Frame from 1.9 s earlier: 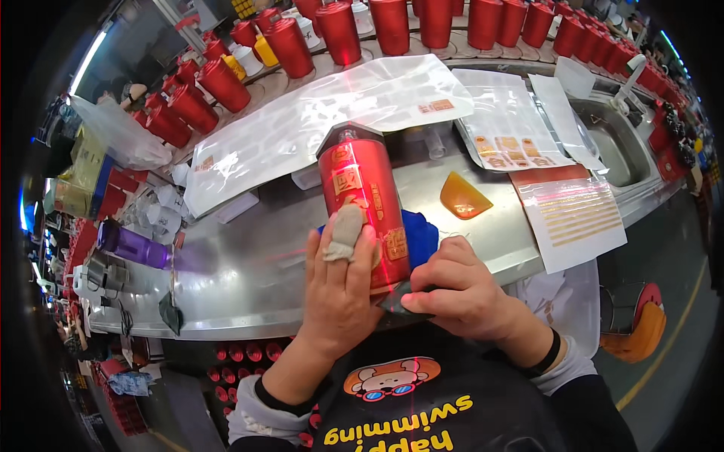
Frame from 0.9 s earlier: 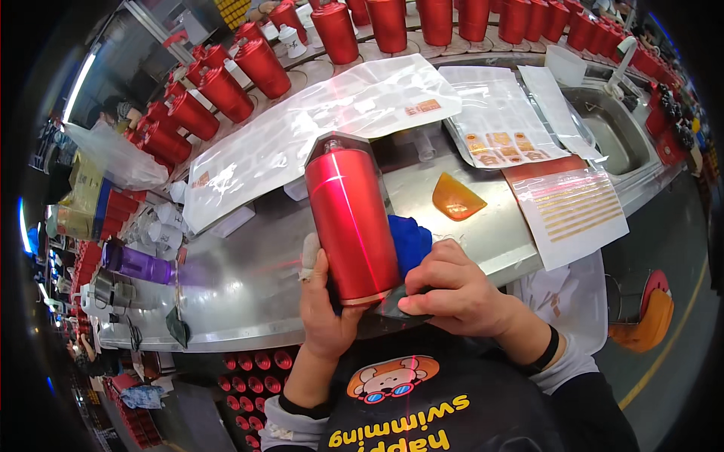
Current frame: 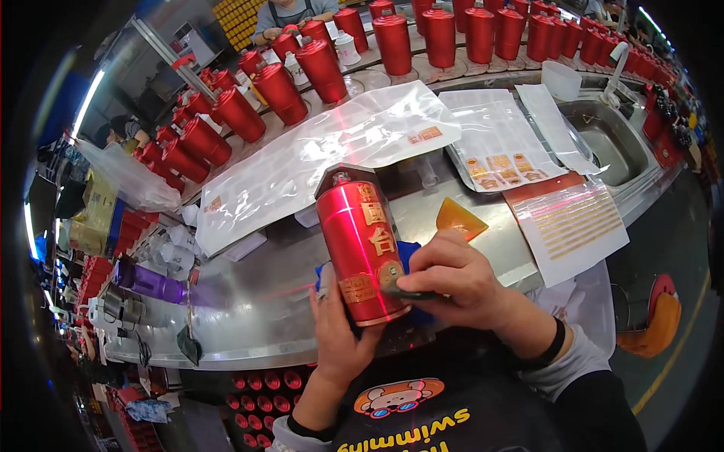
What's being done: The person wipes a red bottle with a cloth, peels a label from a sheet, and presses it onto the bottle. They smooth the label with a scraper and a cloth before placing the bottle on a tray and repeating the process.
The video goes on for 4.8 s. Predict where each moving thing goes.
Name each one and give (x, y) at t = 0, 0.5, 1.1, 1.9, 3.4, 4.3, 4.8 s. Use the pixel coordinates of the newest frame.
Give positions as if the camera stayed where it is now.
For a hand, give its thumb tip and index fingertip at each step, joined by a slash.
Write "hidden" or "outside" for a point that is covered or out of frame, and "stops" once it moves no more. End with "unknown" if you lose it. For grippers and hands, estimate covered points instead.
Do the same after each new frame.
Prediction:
dark green scraper: (409, 293) (418, 274) (413, 281) (423, 277) (421, 277) (400, 288) (385, 295)
left hand: (387, 318)/(336, 274) (395, 312)/(332, 264) (395, 317)/(330, 267) (389, 318)/(323, 273) (371, 312)/(372, 286) (385, 319)/(321, 273) (386, 320)/(320, 273)
right hand: (411, 299)/(406, 287) (415, 287)/(415, 268) (409, 291)/(409, 273) (416, 265)/(420, 262) (412, 269)/(420, 264) (387, 323)/(374, 313) (385, 293)/(386, 276)

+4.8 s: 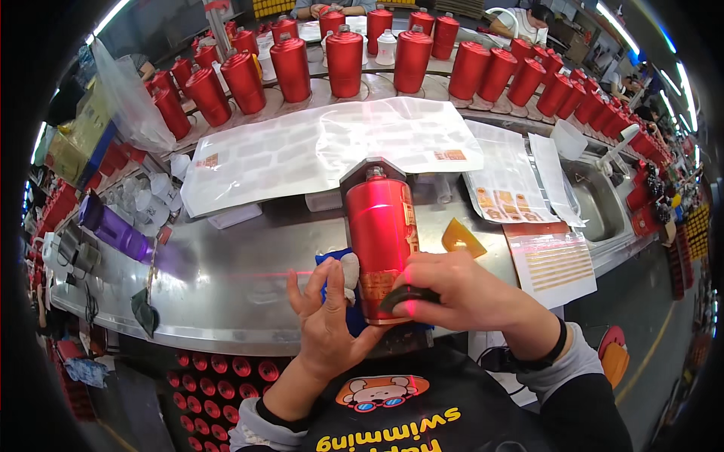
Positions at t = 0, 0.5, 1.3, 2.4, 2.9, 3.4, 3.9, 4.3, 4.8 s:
dark green scraper: (405, 297) (381, 334) hidden hidden hidden hidden hidden hidden hidden
small square gold label: (449, 155) (449, 155) (449, 155) (443, 136) (445, 130) (449, 129) (451, 127) (391, 118) (379, 132)
left hand: (386, 322)/(333, 263) (389, 316)/(346, 261) (389, 323)/(340, 257) (401, 329)/(347, 258) unknown
right hand: (405, 295)/(409, 278) (405, 347)/(396, 337) (553, 221)/(534, 203) (447, 133)/(442, 130) (445, 125)/(462, 119) (447, 124)/(463, 125) (455, 122)/(463, 121) (403, 116)/(403, 111) (397, 133)/(402, 129)

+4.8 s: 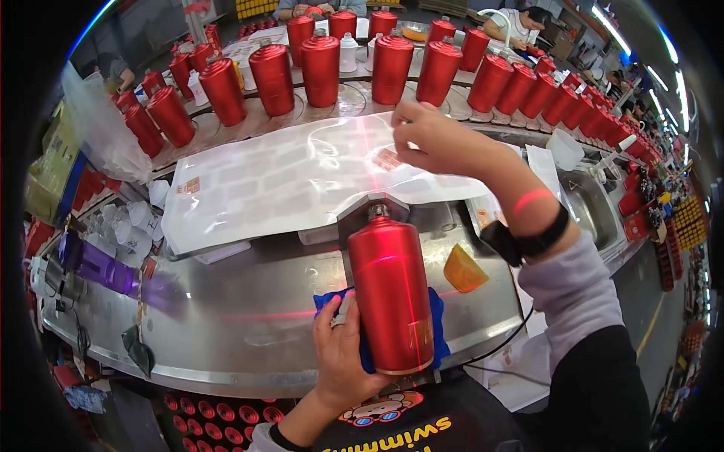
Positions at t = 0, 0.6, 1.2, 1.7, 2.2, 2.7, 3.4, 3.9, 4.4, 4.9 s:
dark green scraper: hidden hidden hidden (442, 274) hidden hidden (437, 341) stops
small square gold label: (387, 159) (422, 306) (424, 287) (412, 273) stops
left hand: (409, 363)/(357, 299) (409, 365)/(360, 290) (397, 282)/(344, 234) (399, 277)/(345, 232) (383, 275)/(347, 227) (397, 289)/(342, 229) (396, 287)/(341, 229) unknown
right hand: (404, 156)/(409, 152) (415, 266)/(428, 253) (419, 309)/(416, 280) (411, 313)/(412, 265) (414, 286)/(420, 237) (409, 294)/(422, 240) (443, 331)/(431, 298) (440, 326)/(429, 302) (441, 326)/(433, 302) (442, 327)/(436, 300)

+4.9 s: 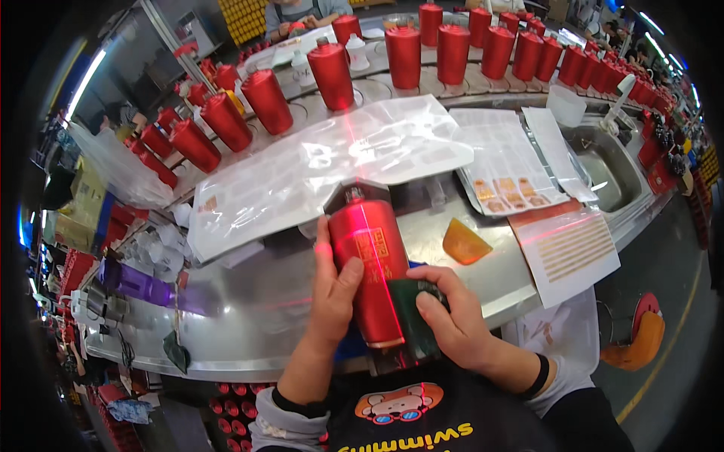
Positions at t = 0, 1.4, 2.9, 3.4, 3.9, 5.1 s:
red bottle: (372, 269) (373, 274) (291, 364) (191, 431) (180, 393) (209, 386)
left hand: (357, 259)/(326, 219) (401, 343)/(335, 289) (296, 381)/(270, 352) (179, 430)/(177, 433) (171, 390)/(170, 395) (225, 382)/(220, 384)
right hand: (421, 299)/(414, 273) (364, 279)/(358, 262) unknown

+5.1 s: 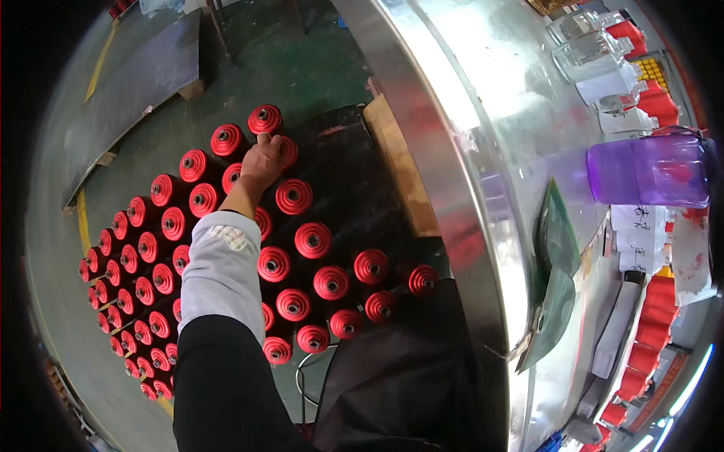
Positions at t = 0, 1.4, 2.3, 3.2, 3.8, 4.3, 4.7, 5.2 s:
left hand: (284, 154)/(277, 143) (300, 230)/(297, 204) outside (597, 377)/(604, 359) (574, 423)/(587, 403) outside/(547, 436) outside outside
right hand: outside outside (580, 445)/(577, 433) outside/(559, 448) outside outside outside outside

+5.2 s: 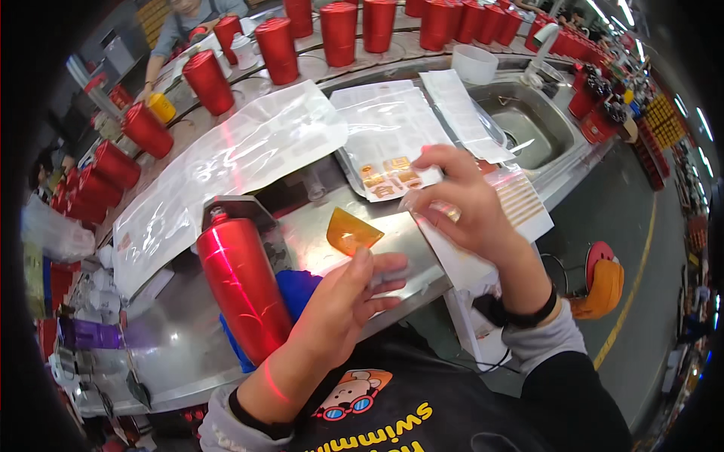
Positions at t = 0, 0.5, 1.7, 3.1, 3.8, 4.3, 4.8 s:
red bottle: (244, 288) (244, 288) (261, 289) (248, 292) stops
gold label with large characters: (436, 207) (379, 245) (316, 175) (229, 274) stops
left hand: (371, 257)/(399, 259) (363, 262)/(368, 236) (310, 361)/(230, 306) (236, 297)/(210, 256) (227, 298)/(207, 257) (223, 292)/(204, 253) (207, 283)/(200, 251)
right hand: (424, 212)/(425, 204) (386, 239)/(381, 220) (328, 165)/(343, 152) (224, 263)/(227, 248) (253, 280)/(258, 230) (240, 284)/(258, 225) (244, 270)/(258, 228)

